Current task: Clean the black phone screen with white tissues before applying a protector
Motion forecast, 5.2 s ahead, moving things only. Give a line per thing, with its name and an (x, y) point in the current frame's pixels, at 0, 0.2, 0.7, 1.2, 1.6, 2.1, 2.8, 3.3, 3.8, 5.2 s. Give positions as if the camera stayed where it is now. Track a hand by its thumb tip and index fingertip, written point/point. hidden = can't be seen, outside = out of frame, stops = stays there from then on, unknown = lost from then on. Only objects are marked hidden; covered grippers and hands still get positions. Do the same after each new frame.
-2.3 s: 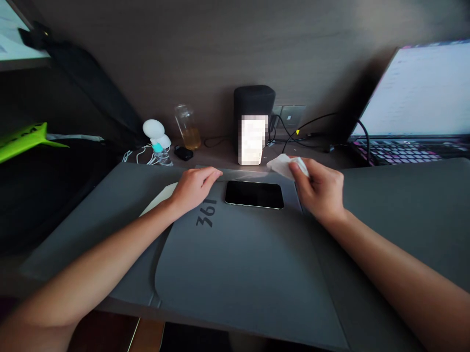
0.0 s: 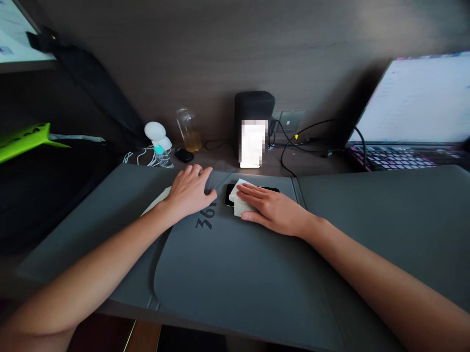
white tissue: (242, 198) (236, 200) (245, 202) (240, 200) (237, 205) (248, 210) (255, 203) (261, 194) (260, 207) (264, 202)
clear screen protector: (219, 179) (212, 182) stops
left hand: (213, 188)/(211, 168) (215, 191)/(213, 170) (238, 205)/(244, 185) (237, 216)/(246, 183) (236, 222)/(247, 183) (241, 232)/(245, 183) (241, 225)/(240, 185) stops
right hand: (241, 220)/(233, 195) (241, 227)/(232, 196) (241, 220)/(231, 198) (244, 218)/(232, 194) (242, 218)/(227, 197) (245, 219)/(232, 199) (256, 207)/(242, 199) (263, 196)/(256, 199) (263, 201)/(257, 206) (270, 200)/(266, 207)

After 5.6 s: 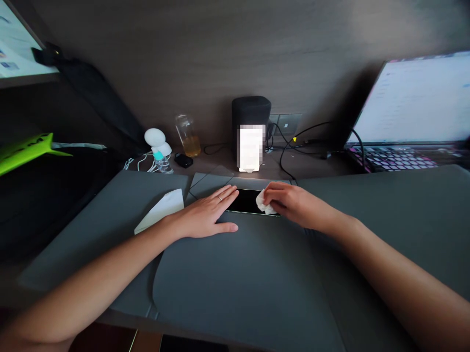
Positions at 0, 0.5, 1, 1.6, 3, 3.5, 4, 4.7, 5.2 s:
white tissue: (264, 202) (250, 196) (232, 203) (233, 205) (240, 206) (244, 202) (247, 207) (258, 204) (247, 200)
left hand: (237, 227)/(240, 191) (232, 211)/(240, 190) (237, 214)/(238, 186) (237, 213)/(238, 188) (237, 220)/(240, 190) (236, 222)/(238, 190) (237, 224)/(241, 191) (238, 231)/(242, 191) (238, 230)/(244, 190)
right hand: (268, 200)/(264, 207) (253, 215)/(246, 206) (238, 239)/(226, 208) (237, 238)/(229, 208) (240, 227)/(231, 210) (247, 222)/(239, 208) (253, 215)/(236, 206) (257, 207)/(243, 205) (243, 222)/(230, 200)

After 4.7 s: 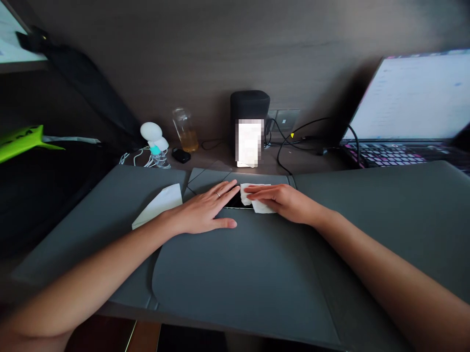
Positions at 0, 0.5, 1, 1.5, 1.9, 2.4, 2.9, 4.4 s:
white tissue: (256, 198) (245, 195) (232, 204) (243, 204) (249, 198) (249, 192) (238, 203) (254, 204)
right hand: (255, 201)/(241, 199) (242, 216)/(229, 195) (234, 223)/(224, 205) (240, 221)/(225, 198) (246, 215)/(234, 199) (244, 213)/(234, 191) (237, 227)/(225, 199) (249, 210)/(242, 209)

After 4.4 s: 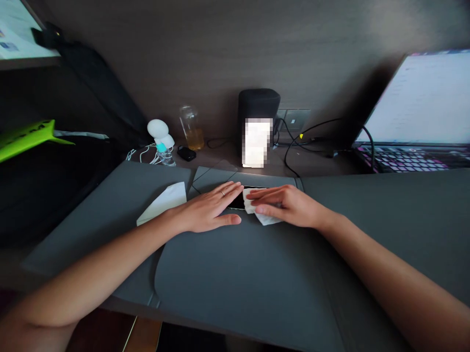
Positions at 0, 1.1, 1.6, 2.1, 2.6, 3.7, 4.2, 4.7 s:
white tissue: (261, 206) (265, 205) (259, 205) (253, 206) (251, 202) (239, 204) (246, 202) (273, 200)
right hand: (255, 213)/(247, 211) (262, 205)/(252, 204) (259, 204)/(248, 200) (254, 204)/(244, 202) (253, 203)/(240, 197) (239, 222)/(224, 198) (244, 213)/(231, 197) (274, 203)/(261, 200)

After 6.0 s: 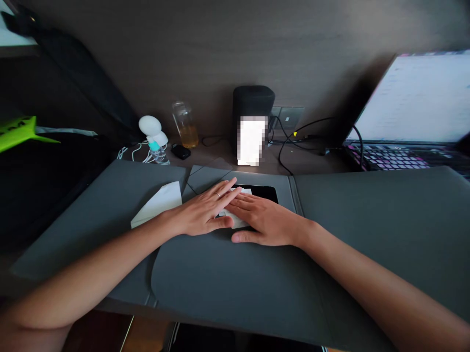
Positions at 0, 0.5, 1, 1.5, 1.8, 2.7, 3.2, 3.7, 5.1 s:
white tissue: (235, 209) (246, 195) (268, 201) (235, 203) (248, 194) (233, 211) (241, 199) (255, 196) (243, 197)
left hand: (236, 226)/(243, 187) (235, 224)/(242, 185) (235, 224)/(238, 186) (235, 220)/(236, 182) (234, 221)/(235, 184) (233, 221)/(236, 181) (234, 220)/(237, 183) (233, 222)/(239, 186) (235, 221)/(235, 182)
right hand: (232, 243)/(217, 203) (241, 214)/(231, 191) (268, 204)/(254, 201) (233, 226)/(221, 196) (243, 220)/(236, 187) (231, 255)/(218, 202) (233, 223)/(228, 189) (250, 223)/(243, 188) (236, 224)/(233, 187)

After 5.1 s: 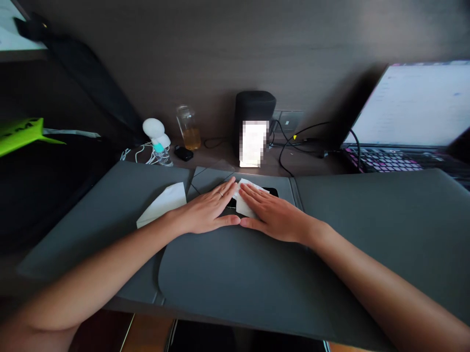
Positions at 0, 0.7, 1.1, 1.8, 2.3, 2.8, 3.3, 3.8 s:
white tissue: (248, 198) (261, 201) (241, 209) (250, 195) (255, 207) (238, 201) (261, 197) (261, 201)
right hand: (241, 224)/(237, 188) (263, 241)/(252, 192) (239, 251)/(229, 201) (242, 225)/(241, 186) (254, 258)/(245, 196) (229, 239)/(223, 192) (254, 229)/(249, 188) (262, 249)/(249, 195)

